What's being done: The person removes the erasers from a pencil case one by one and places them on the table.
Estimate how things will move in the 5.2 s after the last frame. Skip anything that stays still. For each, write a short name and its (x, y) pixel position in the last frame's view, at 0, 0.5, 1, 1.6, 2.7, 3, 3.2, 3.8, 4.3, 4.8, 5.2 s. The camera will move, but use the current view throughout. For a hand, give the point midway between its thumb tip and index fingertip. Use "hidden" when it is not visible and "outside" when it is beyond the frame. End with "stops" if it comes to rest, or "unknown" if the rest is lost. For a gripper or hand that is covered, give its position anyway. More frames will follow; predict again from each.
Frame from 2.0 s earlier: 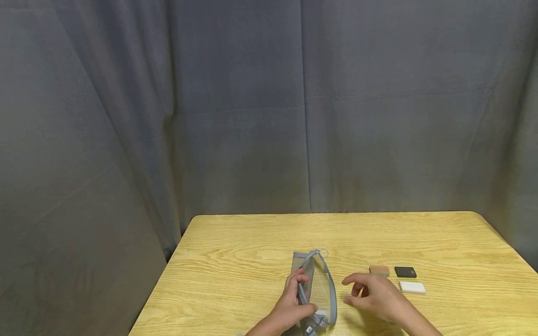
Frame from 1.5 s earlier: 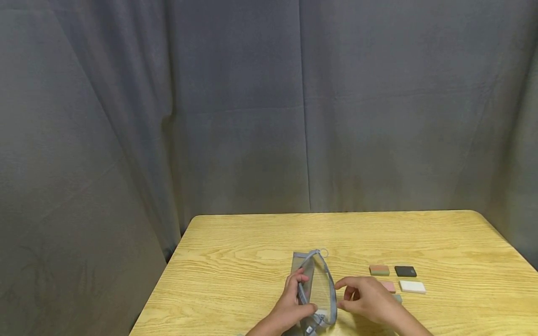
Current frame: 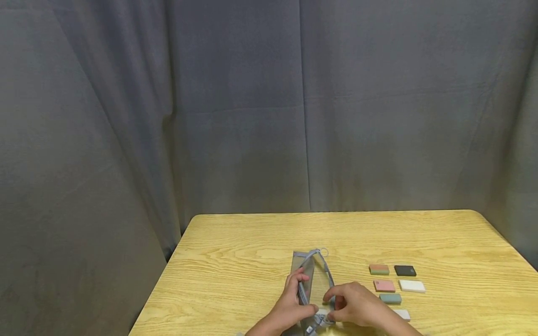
off-white eraser: (322, 313) (323, 312) (323, 311) (323, 309) (338, 300) (348, 297) (355, 293) (377, 291) (399, 286) (417, 292) (417, 296)
right hand: (323, 302) (323, 305) (324, 307) (324, 304) (341, 293) (350, 289) (357, 289) (379, 288) (399, 282) (417, 285) (417, 287)

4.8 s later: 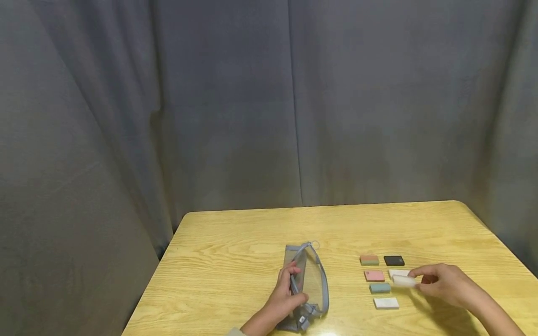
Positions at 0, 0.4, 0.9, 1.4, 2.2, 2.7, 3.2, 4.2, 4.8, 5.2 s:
right hand: (405, 275) (405, 276) (405, 280) (391, 271) (354, 269) (334, 277) (320, 288) (316, 302) (320, 304) (319, 293)

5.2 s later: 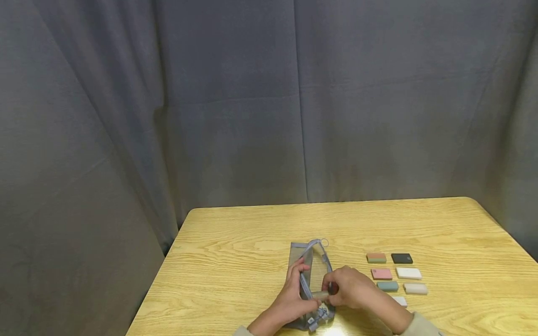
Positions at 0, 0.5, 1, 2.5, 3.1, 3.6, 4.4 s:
translucent tan eraser: (320, 296) (321, 296) (326, 291) (389, 288) (407, 295) (419, 302) (426, 307)
right hand: (325, 291) (326, 290) (330, 285) (392, 284) (409, 290) (419, 295) (423, 301)

